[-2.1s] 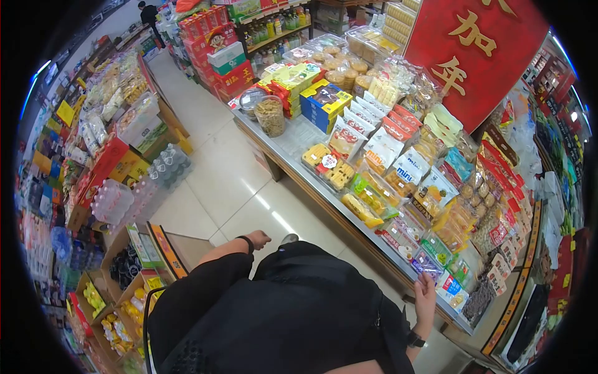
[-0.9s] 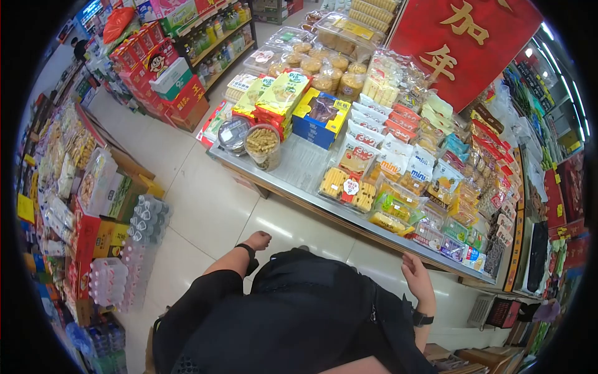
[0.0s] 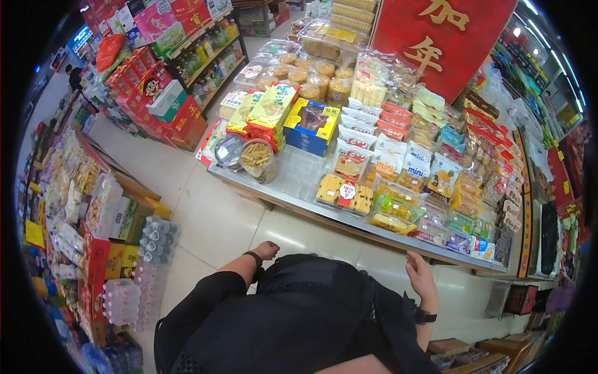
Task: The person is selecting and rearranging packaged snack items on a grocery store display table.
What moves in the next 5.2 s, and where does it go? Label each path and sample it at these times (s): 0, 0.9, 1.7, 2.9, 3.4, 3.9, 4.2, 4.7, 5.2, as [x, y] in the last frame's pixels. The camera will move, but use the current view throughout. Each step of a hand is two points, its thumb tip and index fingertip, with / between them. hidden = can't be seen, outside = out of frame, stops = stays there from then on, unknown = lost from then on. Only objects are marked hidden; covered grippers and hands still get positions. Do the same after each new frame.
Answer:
left hand: [279, 246]/[279, 251] [278, 248]/[277, 252] [275, 251]/[274, 255] [325, 180]/[313, 177] [330, 182]/[319, 182] [340, 216]/[335, 192] [374, 239]/[385, 218] [381, 242]/[390, 220] [400, 261]/[404, 259]
right hand: [407, 267]/[409, 253] [411, 266]/[412, 253] [406, 272]/[408, 259] [427, 298]/[432, 286] [423, 304]/[427, 293] [430, 295]/[434, 285] [437, 295]/[440, 285] [444, 303]/[447, 293] unknown

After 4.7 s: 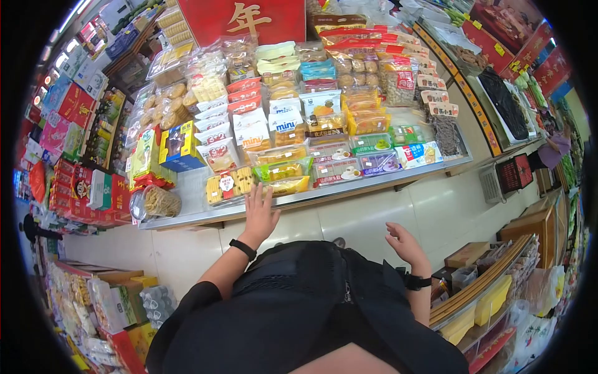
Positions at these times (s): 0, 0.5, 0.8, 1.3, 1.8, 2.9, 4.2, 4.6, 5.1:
left hand: [277, 212]/[271, 188] [305, 221]/[309, 216] [320, 215]/[324, 210] [334, 212]/[339, 206] [342, 212]/[346, 206] [307, 205]/[304, 187] [213, 190]/[202, 194] [214, 185]/[207, 191] [216, 161]/[208, 161]

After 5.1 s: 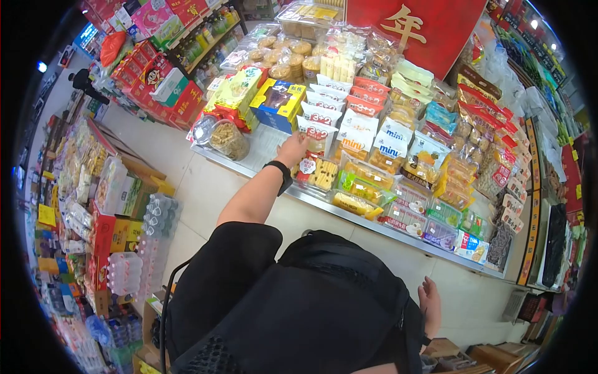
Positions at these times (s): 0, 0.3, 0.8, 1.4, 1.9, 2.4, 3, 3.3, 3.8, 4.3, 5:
clear jar of twisted dough snacks: [229, 139] [229, 139] [229, 139] [229, 139] [229, 139] [229, 139] [229, 139] [229, 139] [228, 137] [229, 139] [262, 150]
left hand: [309, 140]/[300, 134] [314, 154]/[304, 134] [303, 210]/[298, 189] [253, 246]/[245, 237] [223, 206]/[220, 201] [218, 208]/[216, 205] [200, 179]/[191, 170] [203, 140]/[187, 125] [204, 136]/[195, 129] [202, 136]/[198, 130] [214, 144]/[198, 118]
right hand: [420, 289]/[427, 278] [416, 289]/[423, 279] [416, 255]/[420, 242] [393, 251]/[396, 237] [312, 236]/[320, 222] [284, 215]/[293, 201] [254, 183]/[261, 170] [229, 155]/[237, 134] [215, 150]/[225, 120] [215, 150]/[224, 116] [238, 161]/[257, 126]

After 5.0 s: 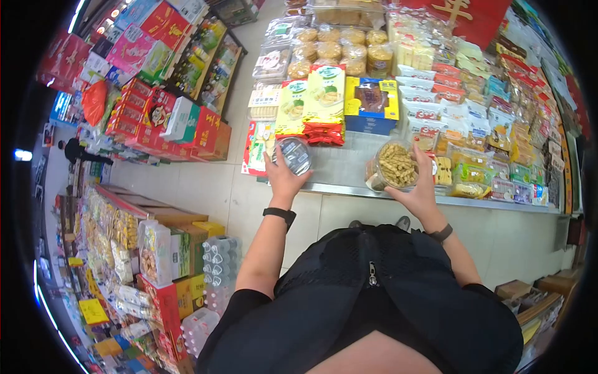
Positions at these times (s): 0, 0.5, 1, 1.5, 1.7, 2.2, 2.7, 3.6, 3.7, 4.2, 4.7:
clear jar of twisted dough snacks: [393, 165] [454, 171] [492, 175] [509, 164] [507, 150] [500, 143] [501, 140] [497, 142] [499, 140] [497, 143] [493, 139]
round dark-lidded snack tub: [292, 156] [316, 175] [429, 146] [457, 137] stops
round dark-lidded snack tub: hidden [296, 159] [296, 159] [296, 159] [296, 159] [297, 161] [293, 159] [444, 109] [451, 100] stops
left hand: [311, 172]/[277, 145] [330, 192]/[301, 163] [434, 167]/[431, 125] [461, 155]/[464, 122] [458, 164]/[463, 130] [323, 164]/[288, 155] [313, 163]/[282, 157] [453, 133]/[443, 90] [461, 124]/[451, 83] [437, 131]/[426, 106] [372, 109]/[361, 126]
right hand: [390, 189]/[414, 144] [458, 192]/[493, 166] [498, 191]/[528, 173] [518, 173]/[539, 156] [514, 159]/[535, 142] [505, 143]/[525, 131] [504, 143]/[530, 131] [501, 143]/[524, 132] [503, 142]/[525, 130] [498, 143]/[519, 131] [495, 139]/[515, 123]

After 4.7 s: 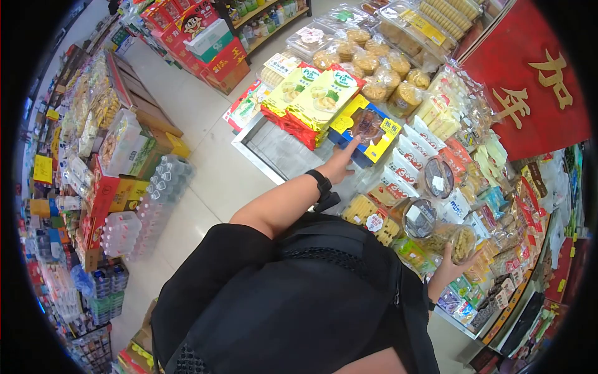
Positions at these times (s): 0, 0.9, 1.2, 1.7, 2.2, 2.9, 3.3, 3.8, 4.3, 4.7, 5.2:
clear jar of twisted dough snacks: [452, 242] [449, 244] [451, 246] [453, 247] [459, 242] [463, 240] [459, 243] [459, 247] [457, 255] stops
stack of blue and yellow snack boxes: [365, 129] [364, 128] [366, 128] [366, 129] [374, 130] [368, 138] [362, 145] [353, 162] [342, 174] [330, 181] [324, 180]
left hand: [359, 138]/[344, 145] [358, 136]/[356, 139] [359, 136]/[357, 141] [358, 137]/[357, 143] [410, 125]/[411, 115] [399, 130]/[388, 127] [388, 137]/[381, 134] [380, 154]/[371, 154] [369, 164]/[361, 164] [364, 174]/[353, 171] [359, 166]/[350, 163]
right hand: [452, 244]/[482, 247] [451, 248]/[480, 251] [450, 249]/[481, 253] [451, 250]/[480, 255] [454, 248]/[484, 252] [459, 245]/[486, 250] [456, 248]/[485, 255] [456, 253]/[484, 258] [453, 260]/[482, 267] unknown

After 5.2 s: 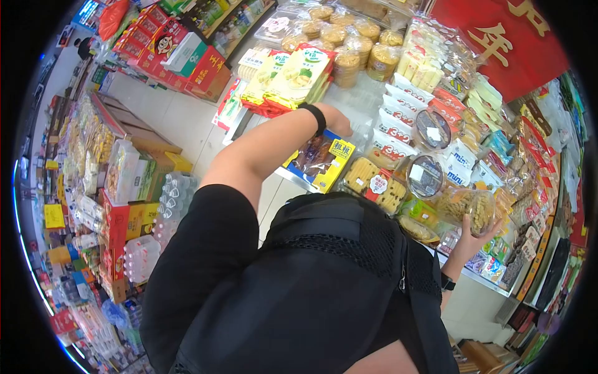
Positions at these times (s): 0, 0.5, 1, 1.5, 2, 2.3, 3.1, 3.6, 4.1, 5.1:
clear jar of twisted dough snacks: [470, 209] [492, 188] [362, 92] [334, 102] [335, 109] [336, 108] [308, 130] [221, 129] [245, 121] [243, 126]
left hand: [349, 135]/[340, 135] [271, 147]/[259, 133] [292, 166]/[282, 152] [292, 166]/[283, 153] [293, 166]/[283, 153] [293, 166]/[283, 152] [319, 169]/[277, 105] [241, 139]/[205, 129] [264, 131]/[230, 118] [261, 142]/[226, 125]
right hand: [468, 215]/[500, 217] [493, 198]/[531, 198] [359, 111]/[395, 68] [329, 121]/[347, 81] [335, 128]/[350, 85] [332, 128]/[349, 84] [314, 172]/[325, 83] [421, 167]/[441, 139] [405, 193]/[430, 161] [409, 188]/[436, 158]

